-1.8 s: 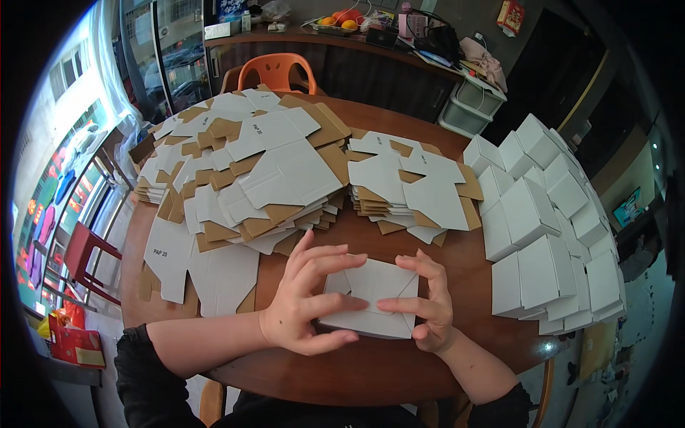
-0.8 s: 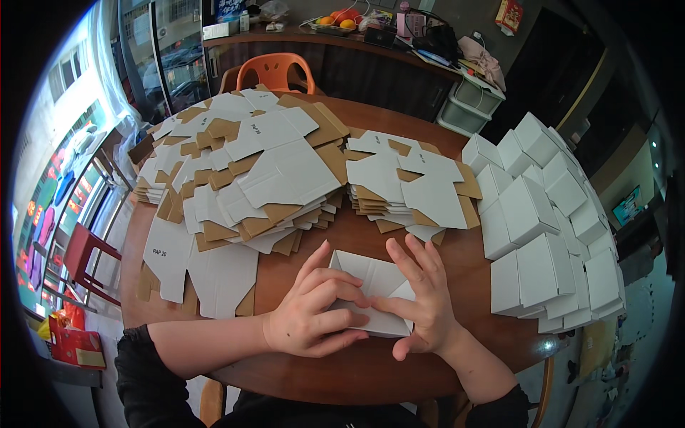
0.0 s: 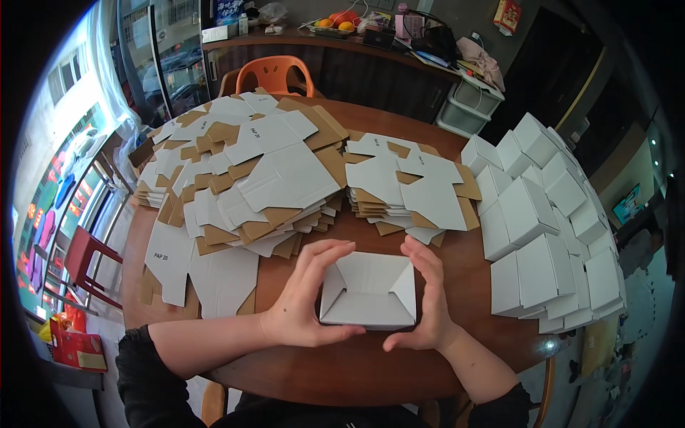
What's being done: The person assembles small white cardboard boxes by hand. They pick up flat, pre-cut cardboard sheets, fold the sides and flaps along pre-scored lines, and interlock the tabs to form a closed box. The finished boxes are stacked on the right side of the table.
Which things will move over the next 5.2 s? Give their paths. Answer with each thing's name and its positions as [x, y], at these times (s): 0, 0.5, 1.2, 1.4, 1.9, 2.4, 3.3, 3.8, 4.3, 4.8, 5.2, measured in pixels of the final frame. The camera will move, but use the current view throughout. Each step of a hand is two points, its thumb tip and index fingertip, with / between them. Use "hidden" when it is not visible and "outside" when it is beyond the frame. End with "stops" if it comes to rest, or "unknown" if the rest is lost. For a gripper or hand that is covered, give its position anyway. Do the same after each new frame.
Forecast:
white cardboard box: [368, 291] [380, 292] [358, 280] [357, 283] [363, 289] [365, 288] [348, 305] [358, 310] [354, 275] [352, 284] [336, 252]
left hand: [358, 328]/[349, 243] [330, 341]/[342, 234] [345, 332]/[327, 219] [348, 335]/[330, 222] [345, 336]/[335, 228] [345, 333]/[336, 227] [308, 288]/[359, 246] [321, 290]/[368, 259] [311, 267]/[342, 243] [309, 279]/[341, 234] [281, 242]/[332, 232]
right hand: [378, 345]/[414, 253] [378, 328]/[453, 246] [374, 339]/[398, 243] [377, 339]/[395, 245] [378, 344]/[395, 252] [389, 341]/[395, 251] [413, 306]/[403, 288] [456, 269]/[408, 284] [403, 282]/[414, 263] [418, 276]/[416, 249] [415, 267]/[405, 245]

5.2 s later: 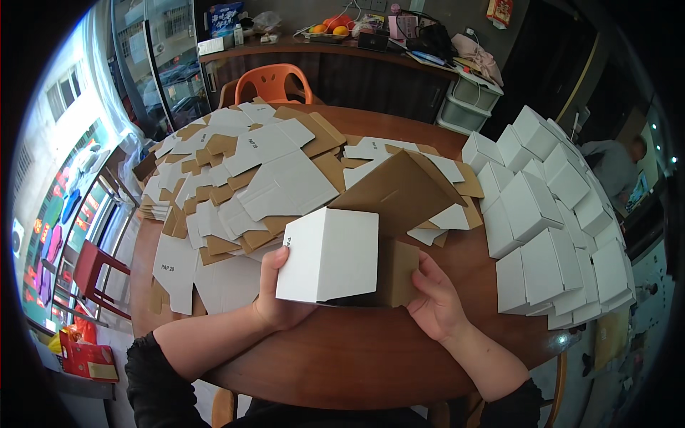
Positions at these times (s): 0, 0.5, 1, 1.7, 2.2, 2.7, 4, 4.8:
white cardboard box: [337, 257] [363, 275] [362, 272] [398, 355] [401, 367] [396, 365] [396, 368] [401, 339]
left hand: [281, 249]/[333, 237] [340, 308]/[323, 227] [344, 333]/[319, 236] [350, 395]/[384, 285] [356, 400]/[390, 308] [355, 397]/[386, 298] [357, 406]/[400, 346] [358, 377]/[384, 292]
right hand: [417, 268]/[407, 247] [400, 311]/[420, 287] [405, 327]/[429, 317] [392, 329]/[397, 313] [386, 330]/[391, 313] [384, 331]/[387, 313] [380, 331]/[382, 309] [389, 333]/[389, 307]

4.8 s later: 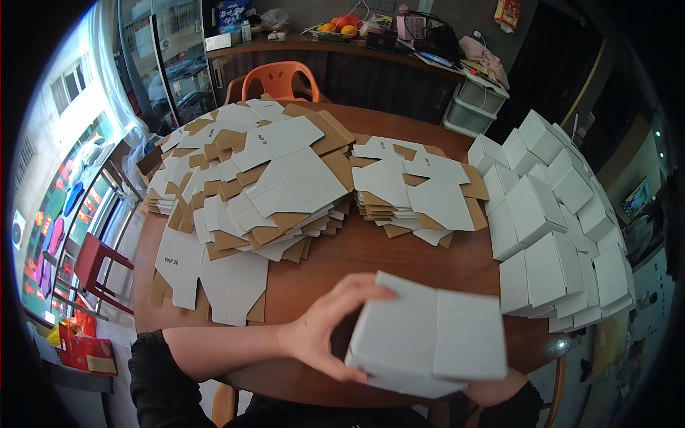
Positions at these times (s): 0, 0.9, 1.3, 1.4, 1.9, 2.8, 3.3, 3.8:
white cardboard box: [405, 337] [378, 291] [372, 293] [373, 293] [373, 293] [375, 300] stops
left hand: [362, 375]/[389, 290] [331, 270]/[343, 232] [326, 271]/[334, 224] [330, 274]/[337, 225] [342, 282]/[339, 229] [339, 285]/[356, 275] [328, 280]/[349, 283] [343, 296]/[352, 283]
right hand: [392, 332]/[393, 306] [427, 287]/[424, 263] [410, 293]/[408, 253] [409, 293]/[409, 250] [407, 292]/[414, 243] [410, 292]/[399, 272] [418, 294]/[400, 291] [415, 316]/[397, 298]

